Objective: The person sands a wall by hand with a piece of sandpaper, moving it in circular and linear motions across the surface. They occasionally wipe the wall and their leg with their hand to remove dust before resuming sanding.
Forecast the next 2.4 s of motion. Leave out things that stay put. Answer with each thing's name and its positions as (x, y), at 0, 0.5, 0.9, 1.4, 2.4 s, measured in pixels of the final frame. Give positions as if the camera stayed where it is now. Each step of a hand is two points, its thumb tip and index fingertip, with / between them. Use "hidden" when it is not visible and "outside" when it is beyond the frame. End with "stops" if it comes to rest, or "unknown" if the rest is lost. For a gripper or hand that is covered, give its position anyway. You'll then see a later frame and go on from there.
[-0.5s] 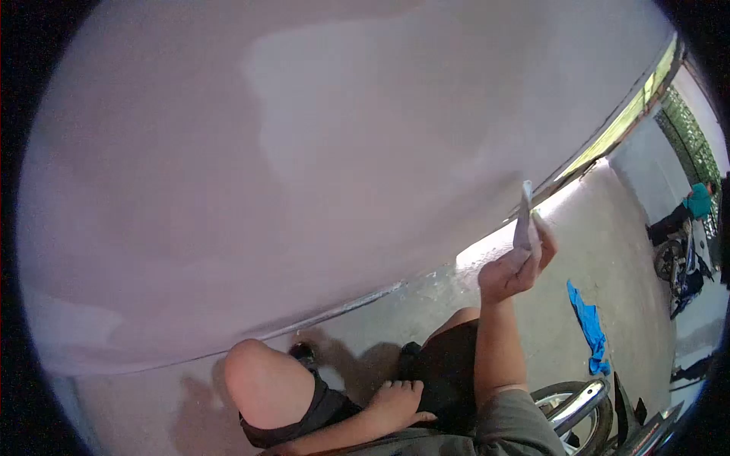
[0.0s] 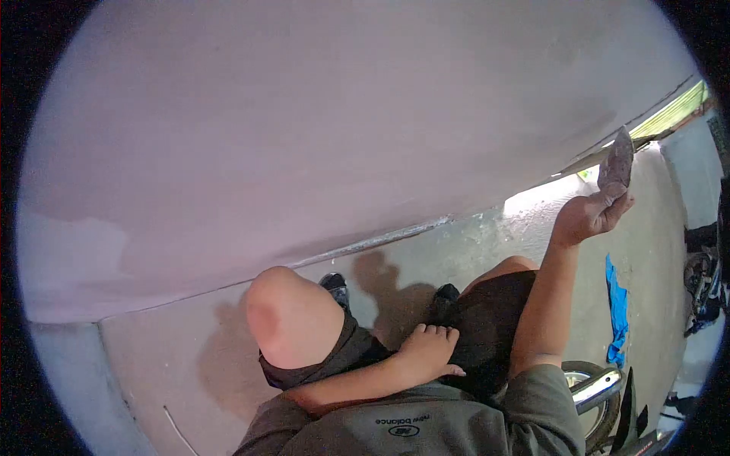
folded gray sandpaper: (617, 164) (592, 143) (586, 134) (574, 133) (589, 137)
right hand: (613, 186)/(613, 175) (584, 165)/(598, 138) (565, 147)/(587, 125) (562, 148)/(577, 126) (564, 143)/(584, 123)

